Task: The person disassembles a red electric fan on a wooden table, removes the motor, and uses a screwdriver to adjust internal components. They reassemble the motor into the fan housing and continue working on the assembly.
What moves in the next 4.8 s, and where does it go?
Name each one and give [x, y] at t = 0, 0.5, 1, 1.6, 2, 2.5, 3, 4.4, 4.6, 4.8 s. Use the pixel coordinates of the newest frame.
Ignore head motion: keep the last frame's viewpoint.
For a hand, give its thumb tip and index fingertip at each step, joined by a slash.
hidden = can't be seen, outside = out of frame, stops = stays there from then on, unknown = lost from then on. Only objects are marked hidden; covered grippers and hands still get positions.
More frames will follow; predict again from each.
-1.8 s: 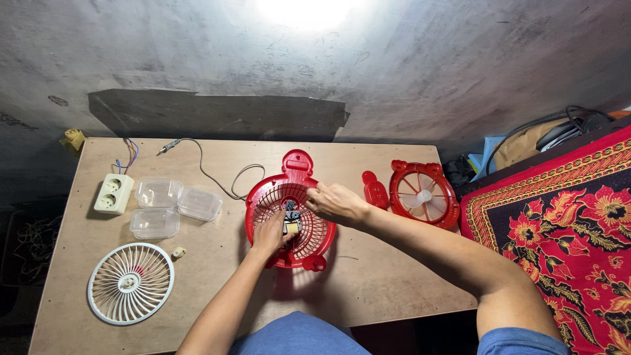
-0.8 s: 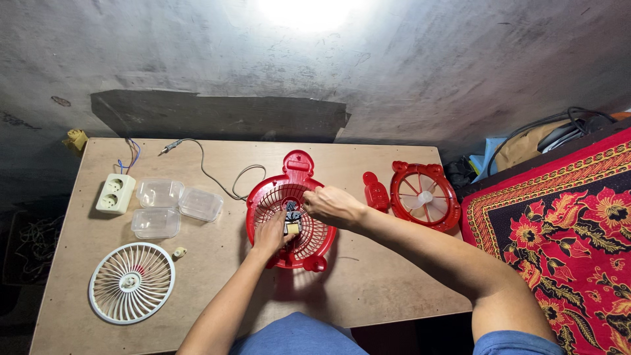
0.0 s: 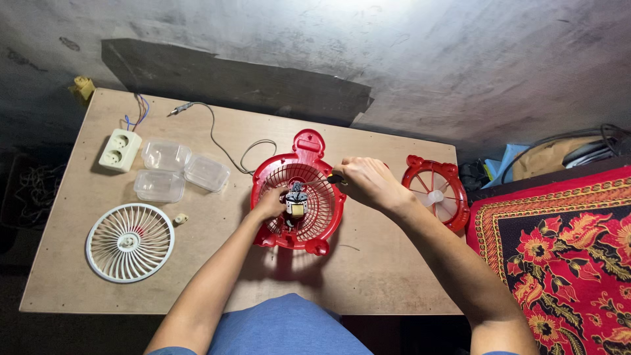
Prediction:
yellow and black screwdriver: [327, 179] [316, 187] [316, 187] [314, 186] [313, 187] [302, 175] [307, 172] [305, 175] [309, 173] [309, 172]
left hand: [284, 207]/[289, 188] [288, 201]/[287, 192] [288, 202]/[287, 194] [288, 201]/[288, 193] [287, 201]/[287, 194] [296, 196]/[288, 175] [308, 180]/[307, 169] [299, 188]/[316, 176] [303, 194]/[309, 162] [316, 186]/[303, 165]
right hand: [340, 183]/[338, 178] [323, 194]/[326, 185] [325, 191]/[326, 184] [324, 187]/[322, 183] [323, 188]/[322, 185] [298, 183]/[308, 163] [299, 169]/[314, 140] [302, 180]/[297, 171] [300, 172]/[303, 165] [297, 164]/[311, 164]

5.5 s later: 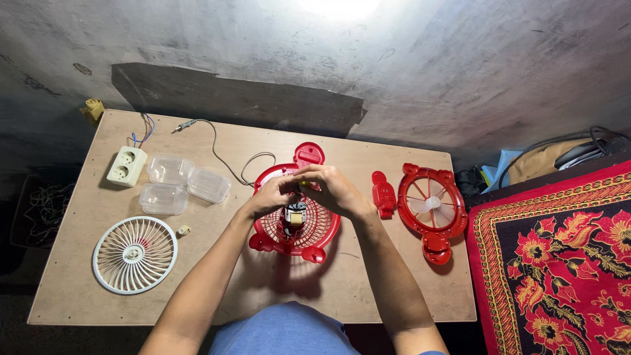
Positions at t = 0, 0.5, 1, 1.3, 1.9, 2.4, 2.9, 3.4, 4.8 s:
left hand: [298, 198]/[309, 184] [310, 192]/[299, 177] [298, 196]/[308, 182] [308, 204]/[299, 167] [299, 193]/[300, 177] [299, 202]/[301, 170] [301, 197]/[302, 181] [295, 221]/[287, 192] [294, 223]/[292, 207]
right hand: [299, 189]/[291, 179] [295, 177]/[306, 178] [299, 189]/[289, 176] [297, 186]/[296, 178] [302, 184]/[301, 164] [301, 186]/[304, 179] [300, 191]/[297, 171] [301, 197]/[298, 190] [302, 187]/[309, 184]

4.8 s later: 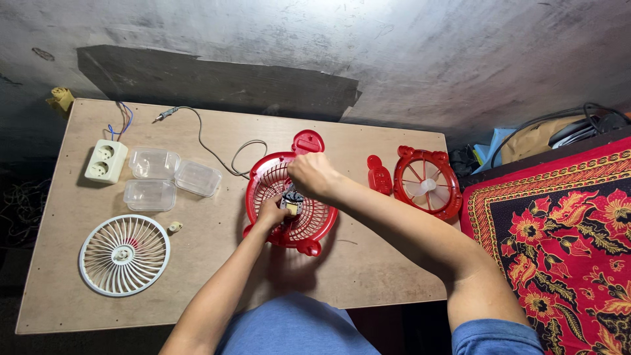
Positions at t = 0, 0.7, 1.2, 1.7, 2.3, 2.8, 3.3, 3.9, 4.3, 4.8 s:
right hand: [299, 177]/[306, 173] [300, 178]/[300, 175] [286, 188]/[292, 183] [294, 183]/[289, 171] [297, 176]/[303, 174] [293, 178]/[298, 175] [295, 187]/[308, 182] [304, 181]/[302, 180] [289, 186]/[296, 180] [288, 179]/[294, 182]

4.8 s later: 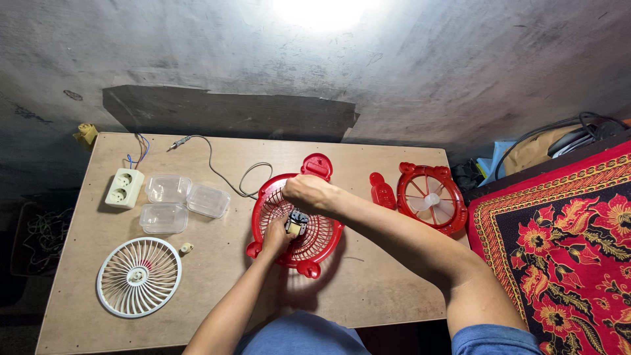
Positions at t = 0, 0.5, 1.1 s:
yellow and black screwdriver: [294, 201] [331, 180] [356, 201]
right hand: [291, 196]/[297, 199] [345, 189]/[345, 178] [359, 217]/[363, 212]

